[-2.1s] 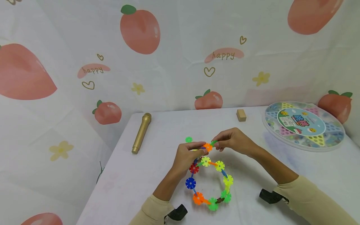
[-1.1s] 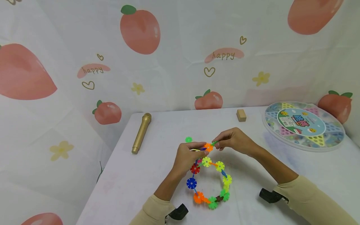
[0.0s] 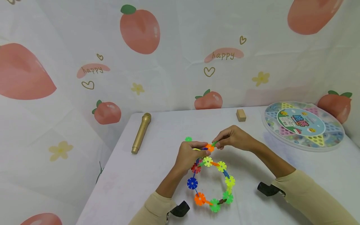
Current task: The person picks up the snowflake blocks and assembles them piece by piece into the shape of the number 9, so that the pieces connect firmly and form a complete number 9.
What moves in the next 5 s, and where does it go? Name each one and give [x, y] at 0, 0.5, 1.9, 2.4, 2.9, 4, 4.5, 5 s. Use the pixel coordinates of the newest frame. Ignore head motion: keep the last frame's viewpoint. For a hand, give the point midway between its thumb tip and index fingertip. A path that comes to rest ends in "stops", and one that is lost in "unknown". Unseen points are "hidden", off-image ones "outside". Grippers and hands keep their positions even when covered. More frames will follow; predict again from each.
green snowflake block: [214, 144] [213, 143] [204, 140] [206, 141] [208, 142] [204, 142] [205, 142] [208, 144]
orange snowflake block: hidden hidden hidden hidden hidden [212, 148] [216, 144] [215, 141]
left hand: [209, 149] [208, 148] [200, 144] [202, 145] [203, 145] [200, 145] [203, 145] [204, 146]
right hand: [214, 145] [212, 145] [199, 146] [191, 150] [191, 151] [208, 146] [214, 142] [213, 140]

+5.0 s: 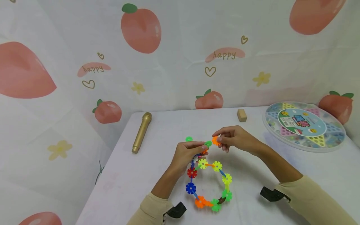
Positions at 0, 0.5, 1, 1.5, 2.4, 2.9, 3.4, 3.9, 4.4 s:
multicolored snowflake block assembly: [210, 165] [210, 166] [210, 167] [209, 166] [198, 167] [187, 165] [185, 166] [188, 166] [190, 166]
green snowflake block: [209, 144] [209, 145] [209, 146] [209, 145] [196, 147] [183, 145] [181, 146] [183, 145] [185, 143]
orange snowflake block: [216, 141] [215, 141] [215, 143] [214, 144] [202, 144] [188, 141] [185, 142] [187, 141] [188, 140]
left hand: [205, 146] [206, 147] [207, 148] [207, 147] [194, 148] [181, 147] [178, 147] [181, 145] [183, 144]
right hand: [214, 140] [214, 140] [213, 142] [212, 141] [204, 143] [199, 148] [195, 150] [194, 152] [195, 153]

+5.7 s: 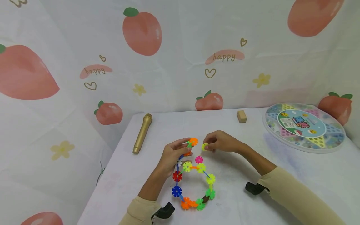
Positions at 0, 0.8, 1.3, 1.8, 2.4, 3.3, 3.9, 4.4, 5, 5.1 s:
multicolored snowflake block assembly: [194, 167] [205, 166] [206, 165] [206, 166] [204, 167] [206, 166] [195, 165] [187, 167] stops
green snowflake block: [190, 145] [199, 142] [201, 141] [201, 142] [199, 143] [200, 143] [187, 143] [179, 146] stops
orange snowflake block: [193, 142] [204, 138] [205, 137] [205, 138] [204, 140] [204, 139] [191, 140] [182, 143] stops
yellow snowflake block: [205, 147] [213, 137] [213, 136] [213, 136] [210, 138] [210, 137] [197, 137] [188, 140] stops
left hand: [189, 144] [199, 140] [200, 140] [201, 141] [201, 142] [201, 140] [187, 141] [178, 145] stops
right hand: [203, 148] [212, 138] [212, 137] [213, 136] [210, 139] [208, 139] [202, 143] [195, 153] [194, 160] [195, 161]

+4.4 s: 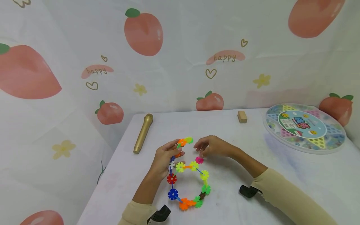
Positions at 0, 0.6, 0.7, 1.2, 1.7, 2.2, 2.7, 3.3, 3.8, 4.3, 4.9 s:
multicolored snowflake block assembly: [187, 167] [187, 168] [187, 167] [188, 167] [195, 166] [200, 166] [204, 167] [204, 167] [205, 168] [204, 168] [198, 165]
green snowflake block: [179, 146] [178, 147] [179, 147] [180, 146] [186, 144] [193, 144] [196, 144] [198, 144] [199, 145] [198, 145] [189, 144]
orange snowflake block: [182, 142] [182, 143] [182, 143] [184, 143] [189, 140] [197, 140] [200, 140] [202, 141] [203, 141] [202, 142] [193, 140]
yellow snowflake block: [188, 140] [187, 141] [188, 141] [189, 140] [195, 138] [203, 138] [207, 138] [208, 139] [210, 140] [208, 140] [199, 138]
pink snowflake block: [199, 160] [199, 160] [199, 160] [200, 159] [204, 154] [213, 141] [215, 137] [215, 138] [215, 138] [214, 139] [204, 137]
left hand: [178, 144] [178, 146] [178, 146] [180, 145] [186, 142] [193, 141] [198, 140] [200, 141] [201, 141] [200, 142] [190, 141]
right hand: [196, 153] [195, 160] [195, 161] [197, 162] [203, 156] [211, 140] [214, 135] [214, 136] [214, 137] [212, 138] [208, 135]

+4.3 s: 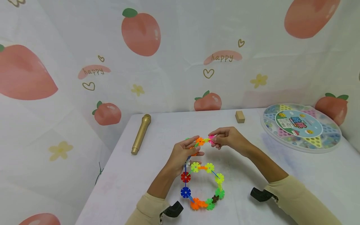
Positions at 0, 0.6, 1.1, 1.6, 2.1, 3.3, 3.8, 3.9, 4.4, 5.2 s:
multicolored snowflake block assembly: [202, 168] [196, 166] [187, 167] [184, 167] [183, 168] [186, 167] [195, 165] [196, 165] [200, 167] [202, 167]
green snowflake block: [196, 146] [187, 144] [178, 147] [175, 148] [174, 148] [177, 146] [186, 144] [187, 144] [191, 145] [193, 145]
orange snowflake block: [200, 142] [191, 141] [180, 142] [177, 144] [176, 144] [180, 143] [189, 140] [191, 140] [195, 140] [197, 141]
yellow snowflake block: [206, 140] [197, 138] [186, 139] [182, 141] [182, 141] [186, 139] [195, 137] [196, 137] [201, 138] [202, 138]
pink snowflake block: [212, 139] [202, 137] [191, 137] [188, 138] [187, 138] [191, 137] [200, 135] [203, 135] [206, 136] [208, 136]
green snowflake block: [189, 141] [189, 141] [189, 141] [189, 141] hidden [197, 139] [210, 131] [211, 132] stops
left hand: [198, 142] [188, 141] [177, 143] [174, 144] [173, 146] [177, 144] [186, 141] [188, 140] [192, 142] [195, 142]
right hand: [210, 138] [206, 135] [195, 138] [187, 138] [185, 139] [196, 141] [208, 134] [209, 134] [211, 135] [213, 134]

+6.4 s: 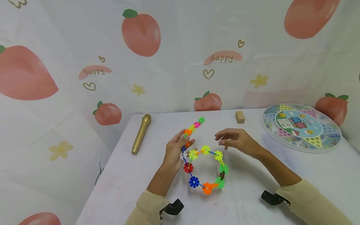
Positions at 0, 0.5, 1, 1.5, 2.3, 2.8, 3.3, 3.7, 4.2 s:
multicolored snowflake block assembly: [200, 153] [200, 149] [201, 150] [203, 147] [208, 147] [210, 139] [207, 130] [207, 130] [211, 131]
green snowflake block: [186, 136] [185, 134] [187, 134] [191, 135] [195, 138] [196, 139] [196, 140] [200, 147] [203, 151]
orange snowflake block: [188, 132] [187, 130] [190, 131] [193, 131] [198, 134] [199, 138] [200, 142] [204, 150] [207, 156]
yellow snowflake block: [192, 128] [190, 126] [193, 126] [198, 128] [202, 130] [203, 136] [205, 143] [210, 151] [212, 158]
pink snowflake block: [197, 124] [194, 123] [198, 123] [203, 126] [206, 127] [208, 134] [210, 142] [215, 151] [219, 160]
green snowflake block: [201, 121] [198, 119] [202, 119] [208, 122] [210, 123] [212, 133] [215, 143] [221, 153] [225, 163]
left hand: [185, 133] [183, 131] [186, 131] [188, 131] [193, 145] [195, 141] [195, 137] [198, 141] [201, 150]
right hand: [217, 140] [214, 148] [212, 148] [213, 145] [220, 143] [221, 135] [228, 128] [225, 127] [227, 124]

